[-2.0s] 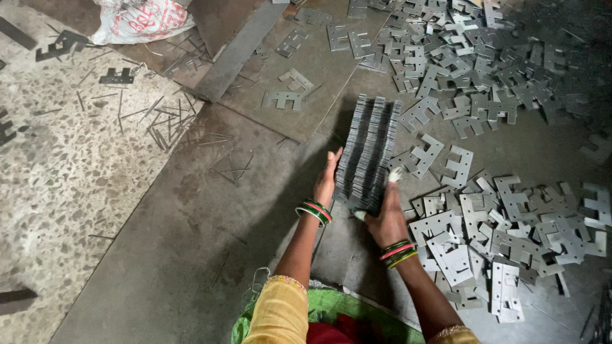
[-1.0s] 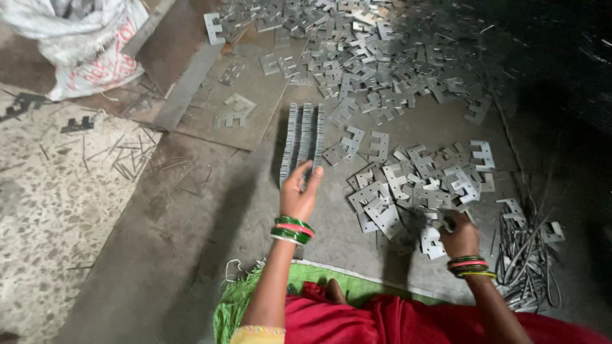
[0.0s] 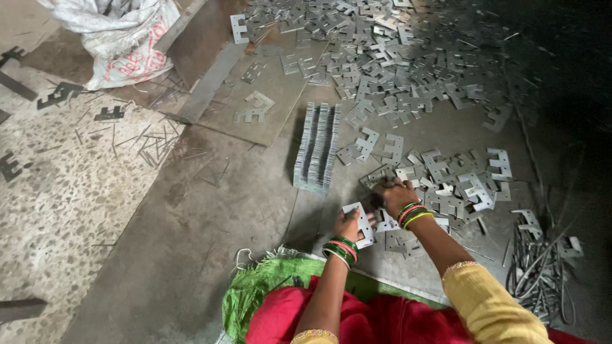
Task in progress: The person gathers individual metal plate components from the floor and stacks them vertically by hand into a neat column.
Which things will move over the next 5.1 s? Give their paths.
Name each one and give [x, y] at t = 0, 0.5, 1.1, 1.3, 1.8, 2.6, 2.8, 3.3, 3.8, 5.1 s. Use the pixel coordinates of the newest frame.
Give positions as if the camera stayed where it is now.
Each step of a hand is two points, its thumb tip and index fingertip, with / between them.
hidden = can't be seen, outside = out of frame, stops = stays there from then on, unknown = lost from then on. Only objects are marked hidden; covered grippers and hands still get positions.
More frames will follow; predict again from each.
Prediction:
small bunch of E-shaped metal plates: [359, 225] [356, 223] [369, 234] [365, 229] [364, 233] [372, 235] [381, 233] [383, 235] [389, 236] [389, 233]
left hand: [358, 209]/[360, 208] [344, 195]/[363, 207] [354, 207]/[363, 205] [344, 207]/[355, 202] [354, 210]/[358, 209] [357, 204]/[372, 209] [372, 205]/[386, 214] [390, 223]/[387, 212] [382, 207]/[397, 217] [385, 207]/[395, 209]
right hand: [390, 198]/[379, 187] [395, 216]/[388, 200] [403, 246]/[395, 228] [405, 242]/[394, 222] [407, 243]/[399, 220] [432, 206]/[432, 202] [458, 212]/[458, 198] [451, 211]/[450, 191] [437, 235]/[449, 217] [452, 227]/[457, 216]

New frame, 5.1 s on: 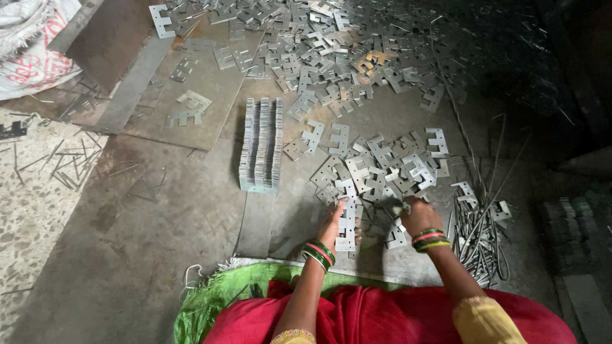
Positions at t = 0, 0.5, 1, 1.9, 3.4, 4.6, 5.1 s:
small bunch of E-shaped metal plates: [346, 227] [349, 229] [355, 231] [351, 245] [343, 225] [337, 221] [331, 217]
left hand: [340, 203]/[350, 203] [346, 210]/[347, 206] [333, 197]/[361, 210] [367, 241]/[362, 215] [327, 197]/[349, 205] [310, 195]/[342, 200] [305, 191]/[320, 189]
right hand: [403, 213]/[407, 202] [410, 227]/[419, 214] [391, 228]/[396, 208] [373, 207]/[371, 201] [400, 208]/[396, 197] [364, 189]/[369, 178] [370, 194]/[366, 186]

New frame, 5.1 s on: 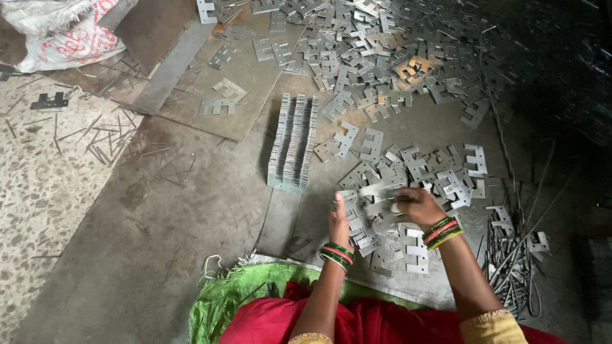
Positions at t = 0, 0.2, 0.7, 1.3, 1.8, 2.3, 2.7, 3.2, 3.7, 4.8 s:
small bunch of E-shaped metal plates: [358, 224] [356, 224] [356, 224] [356, 223] [353, 222] [350, 222] stops
left hand: [334, 194]/[349, 194] [337, 196]/[354, 203] [340, 194]/[353, 204] [341, 199]/[350, 203] [345, 203]/[344, 199] [333, 194]/[348, 198] [332, 197]/[346, 199] [316, 195]/[345, 199] stops
right hand: [398, 205]/[395, 196] [389, 203]/[395, 190] [395, 197]/[387, 185] [384, 200]/[384, 188] [391, 185]/[397, 181] [386, 209]/[388, 198] [373, 195]/[384, 189] [370, 189]/[356, 172] [378, 183]/[372, 173] [375, 243]/[376, 211]

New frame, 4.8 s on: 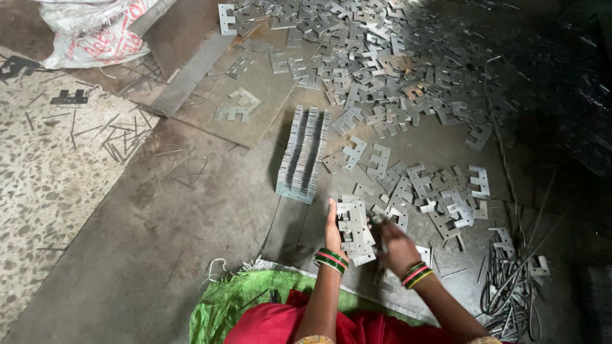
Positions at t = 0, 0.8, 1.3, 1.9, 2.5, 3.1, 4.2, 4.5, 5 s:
small bunch of E-shaped metal plates: [355, 230] [357, 232] [357, 230] [356, 234] [362, 238] [360, 236] [365, 237] [369, 233] [373, 260]
left hand: [330, 200]/[358, 208] [338, 203]/[359, 208] [354, 209]/[362, 212] [353, 210]/[358, 211] [354, 211]/[369, 217] [352, 208]/[364, 214] [366, 219]/[373, 219] [378, 247]/[371, 220] [366, 278]/[371, 245]
right hand: [381, 254]/[384, 223] [406, 248]/[379, 244] [420, 236]/[414, 230] [381, 261]/[393, 253] [422, 245]/[424, 235] [426, 263]/[425, 253] [446, 252]/[460, 244] [390, 258]/[399, 223] [372, 276]/[387, 241]

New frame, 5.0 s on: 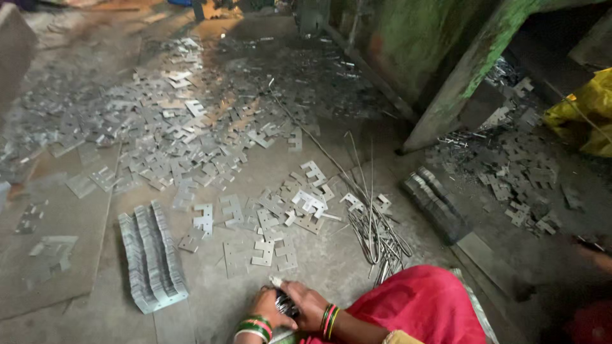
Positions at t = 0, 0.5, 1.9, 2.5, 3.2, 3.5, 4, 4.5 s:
small bunch of E-shaped metal plates: [285, 304] [281, 294] [290, 282] [300, 283] [192, 306] [190, 291] hidden hidden
bent metal wire hook: [361, 186] [361, 186] [361, 186] [361, 186] [361, 186] [361, 186] [400, 179] [430, 170]
left hand: [292, 323]/[283, 290] [242, 271]/[267, 262] [268, 271]/[269, 262] [284, 297]/[285, 277] [193, 329]/[189, 294] [192, 309]/[175, 265] [232, 292]/[192, 263] [227, 302]/[202, 288]
right hand: [288, 321]/[281, 281] [287, 296]/[294, 264] [298, 296]/[301, 262] [305, 300]/[314, 262] [308, 288]/[316, 261] [343, 259]/[348, 240] [381, 235]/[389, 234] [388, 234]/[395, 231]

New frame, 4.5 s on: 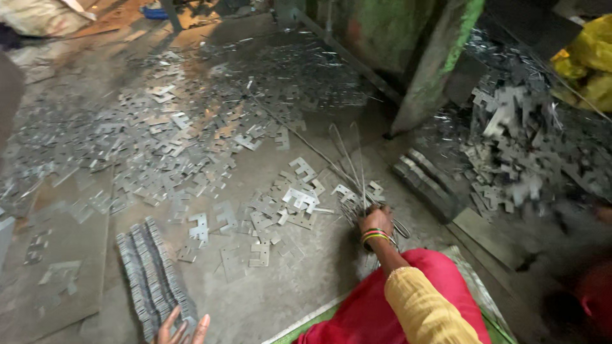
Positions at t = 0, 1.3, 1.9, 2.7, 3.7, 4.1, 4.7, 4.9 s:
bent metal wire hook: [354, 170] [315, 159] [142, 159] [188, 201] [112, 234] [130, 236] [148, 226] [202, 232]
left hand: [208, 317]/[180, 308] [226, 299]/[199, 287] [249, 301]/[239, 289] [258, 323]/[243, 297] [263, 328]/[244, 299] [260, 332]/[240, 305] [256, 335]/[233, 308] [252, 337]/[233, 312]
right hand: [363, 217]/[370, 212] [345, 206]/[354, 199] [195, 174]/[203, 164] [277, 210]/[272, 196] [221, 218]/[223, 208] [231, 220]/[230, 207] [240, 213]/[244, 205] [280, 214]/[287, 210]

